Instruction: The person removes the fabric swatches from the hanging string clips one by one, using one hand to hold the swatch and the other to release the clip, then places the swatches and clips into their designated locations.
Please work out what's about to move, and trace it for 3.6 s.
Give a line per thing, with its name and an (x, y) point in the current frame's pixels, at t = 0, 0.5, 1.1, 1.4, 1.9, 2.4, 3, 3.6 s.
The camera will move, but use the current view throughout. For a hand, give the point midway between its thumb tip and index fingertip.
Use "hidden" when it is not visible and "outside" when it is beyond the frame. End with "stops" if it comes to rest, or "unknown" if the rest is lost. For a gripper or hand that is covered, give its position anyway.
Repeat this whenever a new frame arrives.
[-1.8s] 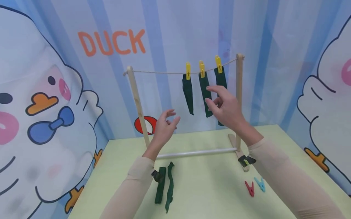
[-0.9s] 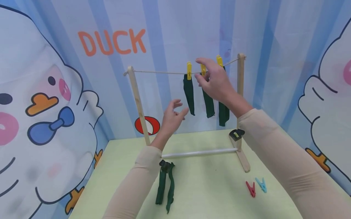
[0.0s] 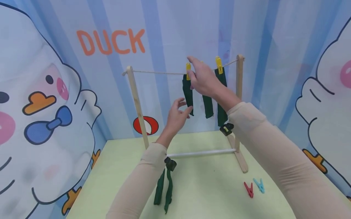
dark green fabric strip: (188, 94) (189, 95) (189, 97) (190, 98) (190, 97) (190, 98) (188, 98) (189, 112)
left hand: (187, 103) (188, 103) (192, 110) (192, 111) (192, 111) (192, 111) (191, 112) (188, 115)

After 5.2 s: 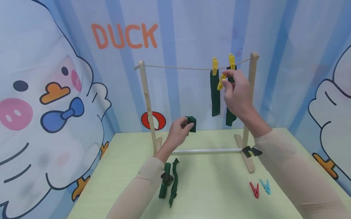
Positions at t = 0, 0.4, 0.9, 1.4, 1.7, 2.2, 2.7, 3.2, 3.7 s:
dark green fabric strip: (192, 122) (192, 130) (189, 133) (186, 140) (187, 143) (186, 150) (188, 155) (192, 165) (188, 177)
yellow clothespin: (221, 83) (231, 94) (238, 107) (247, 126) (250, 140) (258, 160) (262, 161) (266, 165) (267, 168)
left hand: (191, 124) (191, 130) (189, 133) (187, 138) (187, 141) (186, 147) (187, 151) (190, 159) (187, 174)
right hand: (219, 79) (226, 90) (233, 102) (241, 120) (244, 132) (249, 149) (254, 150) (257, 152) (258, 155)

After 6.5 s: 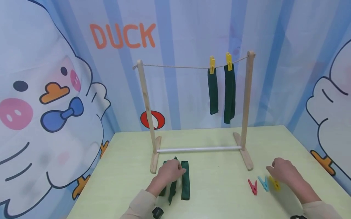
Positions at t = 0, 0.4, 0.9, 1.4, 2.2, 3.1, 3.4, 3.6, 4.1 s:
left hand: (182, 167) (185, 153) (190, 140) (193, 122) (199, 111) (205, 101) (206, 99) stops
right hand: (262, 164) (255, 154) (248, 143) (242, 125) (231, 100) (216, 74) (212, 69) (210, 68) (209, 66)

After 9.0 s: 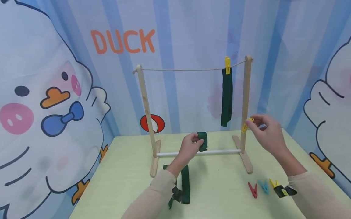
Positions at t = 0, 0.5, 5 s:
dark green fabric strip: (203, 140) (202, 147) (199, 182)
yellow clothespin: (247, 125) (261, 150) hidden
left hand: (201, 136) (199, 143) (189, 177)
right hand: (242, 119) (254, 143) unknown

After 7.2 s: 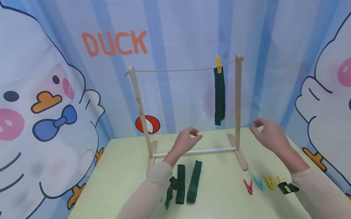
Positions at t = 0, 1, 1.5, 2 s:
left hand: (199, 132) (202, 115) (209, 111) (211, 109)
right hand: (245, 124) (229, 90) (223, 76) (220, 68)

